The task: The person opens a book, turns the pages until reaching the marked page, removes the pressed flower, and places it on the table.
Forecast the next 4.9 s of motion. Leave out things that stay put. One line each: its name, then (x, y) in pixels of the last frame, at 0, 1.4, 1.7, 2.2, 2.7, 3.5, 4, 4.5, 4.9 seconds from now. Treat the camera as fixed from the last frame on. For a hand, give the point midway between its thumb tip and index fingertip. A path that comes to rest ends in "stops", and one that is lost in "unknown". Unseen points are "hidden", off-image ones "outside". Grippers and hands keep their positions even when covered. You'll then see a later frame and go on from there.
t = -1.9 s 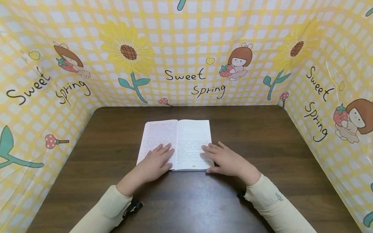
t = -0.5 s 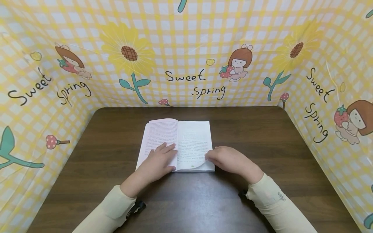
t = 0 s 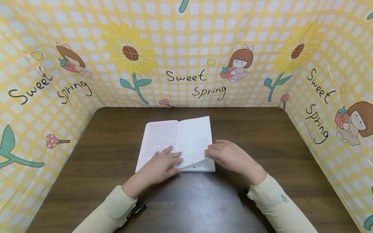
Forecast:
left hand: (176, 165) (165, 142) (165, 145) (165, 148) (166, 155) (169, 159) (168, 158) (172, 160) (175, 164)

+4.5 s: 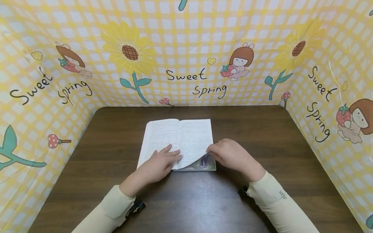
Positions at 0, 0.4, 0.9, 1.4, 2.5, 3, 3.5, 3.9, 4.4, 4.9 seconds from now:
left hand: (173, 159) (176, 163) (175, 162) (171, 146) (167, 150) (165, 155) (170, 157) stops
right hand: (203, 153) (201, 150) (197, 147) (201, 141) (201, 154) (200, 158) (200, 160) (198, 162) (199, 163) (203, 161)

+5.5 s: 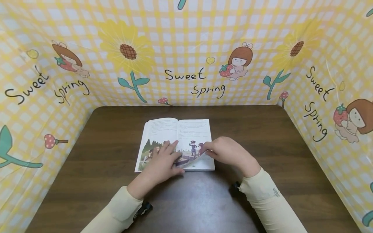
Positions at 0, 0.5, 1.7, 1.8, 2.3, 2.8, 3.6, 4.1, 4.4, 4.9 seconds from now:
left hand: (178, 162) (179, 160) (172, 149) (171, 150) (169, 153) (167, 156) unknown
right hand: (198, 152) (195, 150) (200, 149) (199, 149) (198, 150) (197, 153) (194, 162) (198, 162) (202, 164) (204, 157)

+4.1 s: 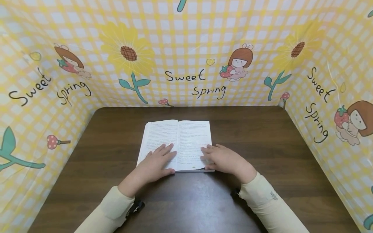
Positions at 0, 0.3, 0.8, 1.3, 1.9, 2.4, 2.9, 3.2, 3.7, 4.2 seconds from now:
left hand: (170, 160) (170, 160) (171, 160) (174, 161) (174, 157) (166, 146) (171, 151) (170, 154) stops
right hand: (198, 163) (202, 165) (204, 158) (203, 152) (194, 146) (193, 147) (192, 155) (194, 158) (195, 159) (202, 164)

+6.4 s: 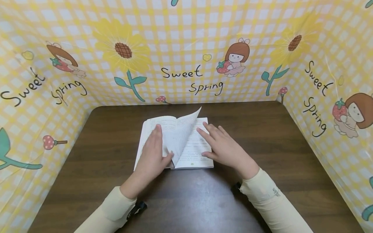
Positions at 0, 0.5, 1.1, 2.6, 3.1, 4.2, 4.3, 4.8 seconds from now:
left hand: (161, 140) (168, 147) (167, 154) (168, 157) (172, 159) (172, 150) (169, 145) (168, 145)
right hand: (194, 141) (194, 151) (193, 157) (197, 161) (201, 157) (197, 140) (197, 139) (192, 148)

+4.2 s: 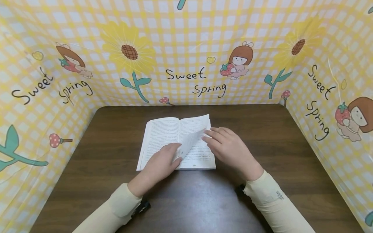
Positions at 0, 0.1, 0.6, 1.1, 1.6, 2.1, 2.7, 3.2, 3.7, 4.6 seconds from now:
left hand: (175, 151) (173, 145) (171, 145) (169, 149) (169, 155) (167, 155) (170, 154) (179, 158) (182, 161) (172, 144)
right hand: (199, 140) (200, 139) (195, 149) (196, 152) (197, 157) (198, 159) (202, 162) (207, 157) (207, 150) (195, 143)

